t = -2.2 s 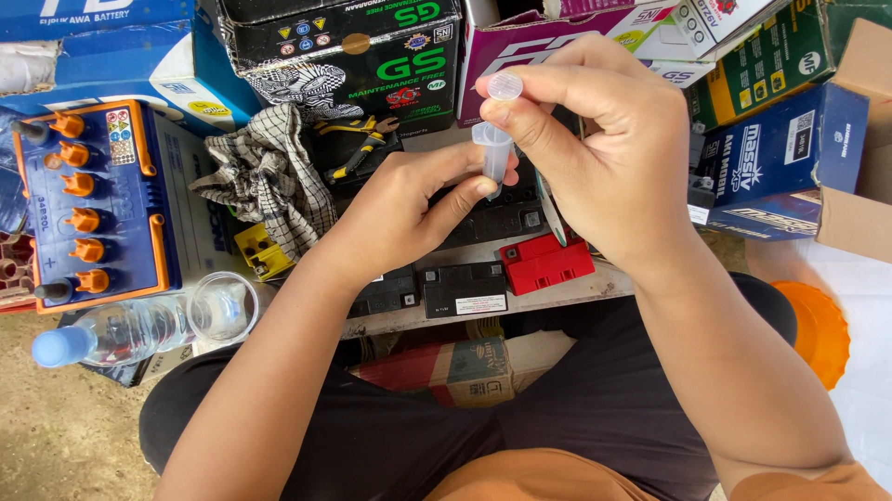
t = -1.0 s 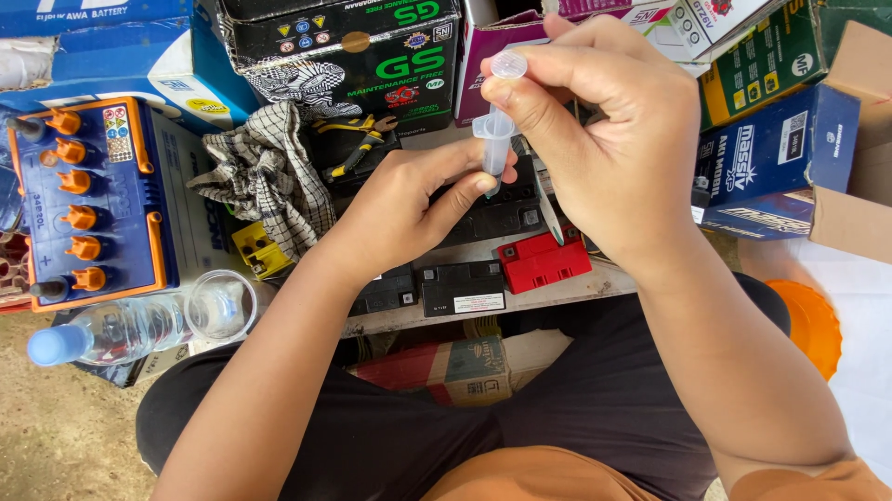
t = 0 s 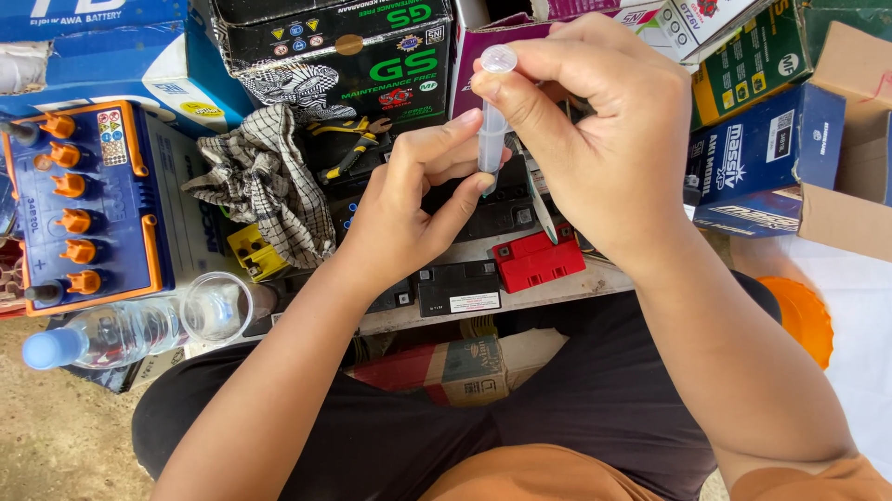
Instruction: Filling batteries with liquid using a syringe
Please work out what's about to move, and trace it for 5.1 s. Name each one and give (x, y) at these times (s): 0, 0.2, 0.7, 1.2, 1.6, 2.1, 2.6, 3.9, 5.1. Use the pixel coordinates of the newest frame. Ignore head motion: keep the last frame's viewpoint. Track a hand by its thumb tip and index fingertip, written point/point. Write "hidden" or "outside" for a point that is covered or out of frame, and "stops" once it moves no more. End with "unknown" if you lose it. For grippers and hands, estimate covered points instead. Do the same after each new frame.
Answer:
clear plastic syringe with needle: (493, 128) (495, 129) (496, 128) (498, 126) (499, 126) (511, 129) (516, 132) (524, 130) (531, 145)
left hand: (484, 185)/(467, 117) (486, 185)/(470, 117) (488, 185)/(469, 119) (487, 187)/(471, 121) (490, 187)/(473, 123) (492, 187)/(476, 128) (493, 186)/(481, 129) (496, 188)/(484, 131) (496, 184)/(489, 129)
right hand: (484, 78)/(500, 65) (486, 80)/(501, 66) (485, 80)/(497, 58) (485, 75)/(500, 51) (485, 77)/(501, 50) (503, 82)/(519, 56) (510, 83)/(531, 57) (521, 76)/(547, 48) (546, 109)/(573, 73)

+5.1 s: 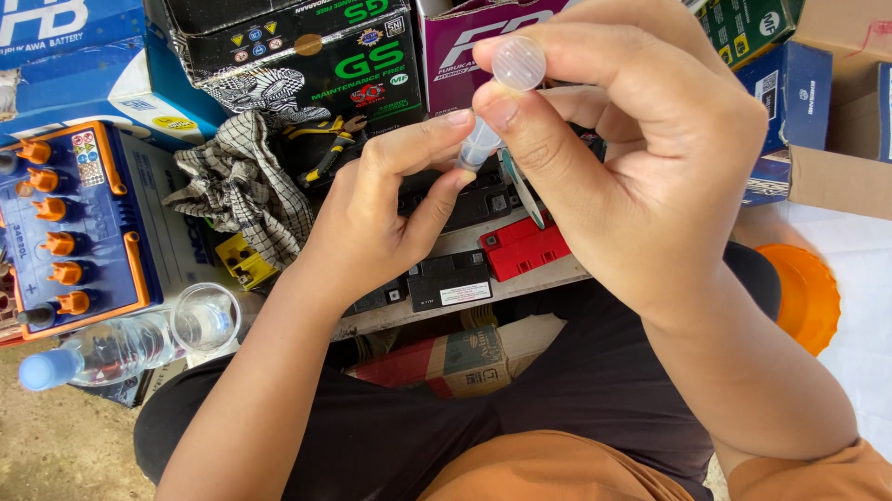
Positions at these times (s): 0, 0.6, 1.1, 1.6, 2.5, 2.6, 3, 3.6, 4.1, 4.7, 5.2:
clear plastic syringe with needle: (484, 134) (479, 125) (517, 282) (644, 336) (818, 332) (821, 335) (810, 334) (788, 317) (792, 319) stops
left hand: (462, 175)/(443, 120) (460, 175)/(433, 114) (529, 277)/(538, 228) (640, 323)/(657, 307) (810, 329)/(833, 321) (816, 334)/(841, 322) (777, 323)/(828, 308) (756, 301)/(783, 302) (759, 301)/(780, 306) stops
right hand: (487, 96)/(507, 56) (569, 143)/(596, 14) (543, 360)/(576, 245) (604, 442)/(657, 314) (745, 376)/(806, 340) (744, 372)/(805, 339) (751, 352)/(806, 326) (756, 319)/(774, 309) (762, 318)/(778, 310) stops

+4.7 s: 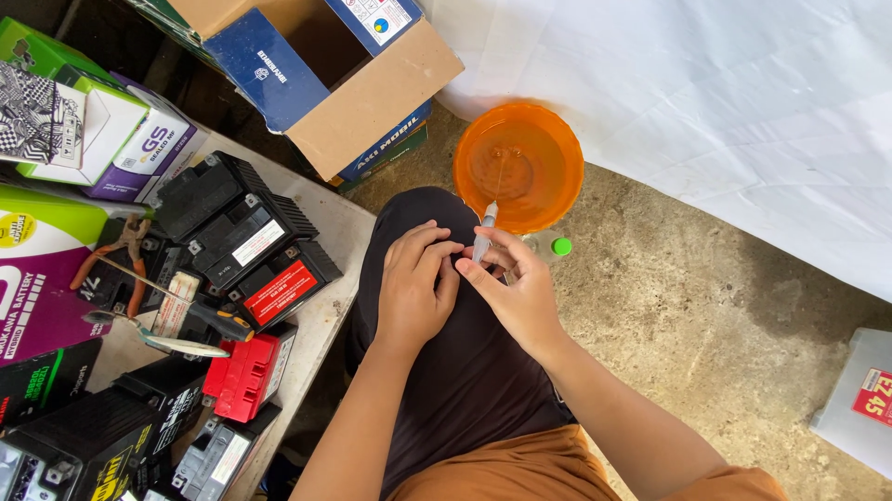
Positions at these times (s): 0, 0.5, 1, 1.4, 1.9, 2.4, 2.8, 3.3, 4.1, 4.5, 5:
clear plastic syringe with needle: (485, 231) (489, 234) (489, 254) (488, 256) (488, 252) (486, 241) (469, 249) (352, 356) outside outside outside
left hand: (445, 256)/(461, 247) (447, 257)/(461, 250) (443, 257)/(459, 252) (440, 259)/(456, 254) (442, 259)/(459, 254) (444, 259)/(459, 252) (442, 273)/(457, 259) (349, 418)/(344, 385) outside outside outside
right hand: (459, 267)/(477, 229) (463, 265)/(479, 231) (461, 294)/(477, 259) (461, 291)/(473, 261) (462, 282)/(471, 260) (459, 279)/(468, 256) (449, 297)/(456, 272) (377, 408)/(360, 387) outside outside outside

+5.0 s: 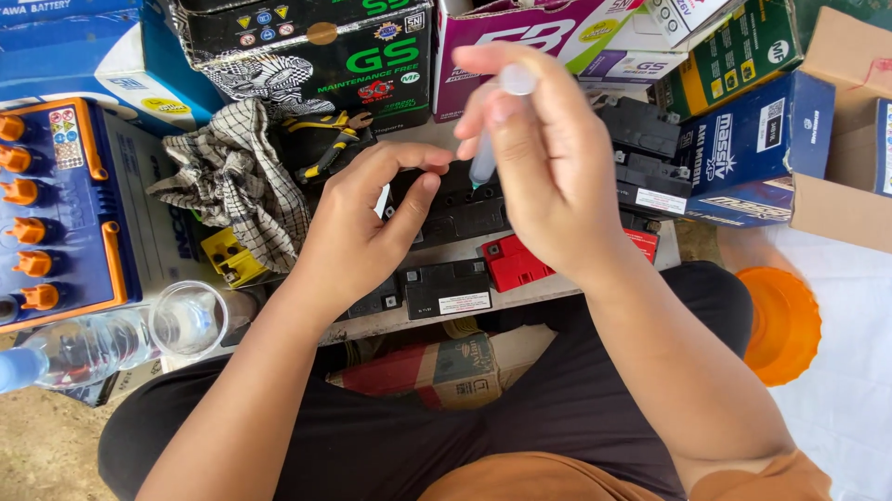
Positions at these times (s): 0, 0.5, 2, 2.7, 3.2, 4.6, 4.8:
clear plastic syringe with needle: (489, 143) (489, 139) (457, 144) (453, 143) (465, 148) (486, 148) (487, 148)
left hand: (430, 187)/(444, 160) (443, 176)/(457, 158) (455, 177)/(471, 141) (456, 192)/(471, 162) (462, 196)/(477, 160) (479, 189)/(489, 163) (481, 189)/(489, 165)
right hand: (496, 105)/(469, 55) (503, 95)/(478, 45) (437, 104)/(400, 64) (445, 159)/(409, 103) (459, 157)/(427, 108) (488, 142)/(480, 107) (487, 139)/(483, 107)

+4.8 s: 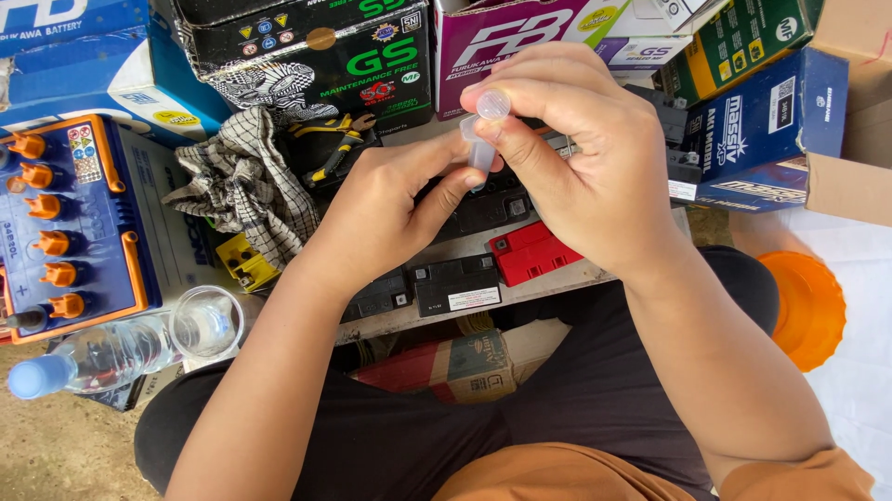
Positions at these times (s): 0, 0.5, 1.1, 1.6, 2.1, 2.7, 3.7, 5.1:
right hand: (481, 130)/(474, 98) (482, 129)/(478, 95) (484, 126)/(479, 92) (486, 124)/(480, 91) (487, 125)/(483, 90) (486, 117)/(481, 84) (491, 111)/(493, 80) (483, 115)/(485, 89)

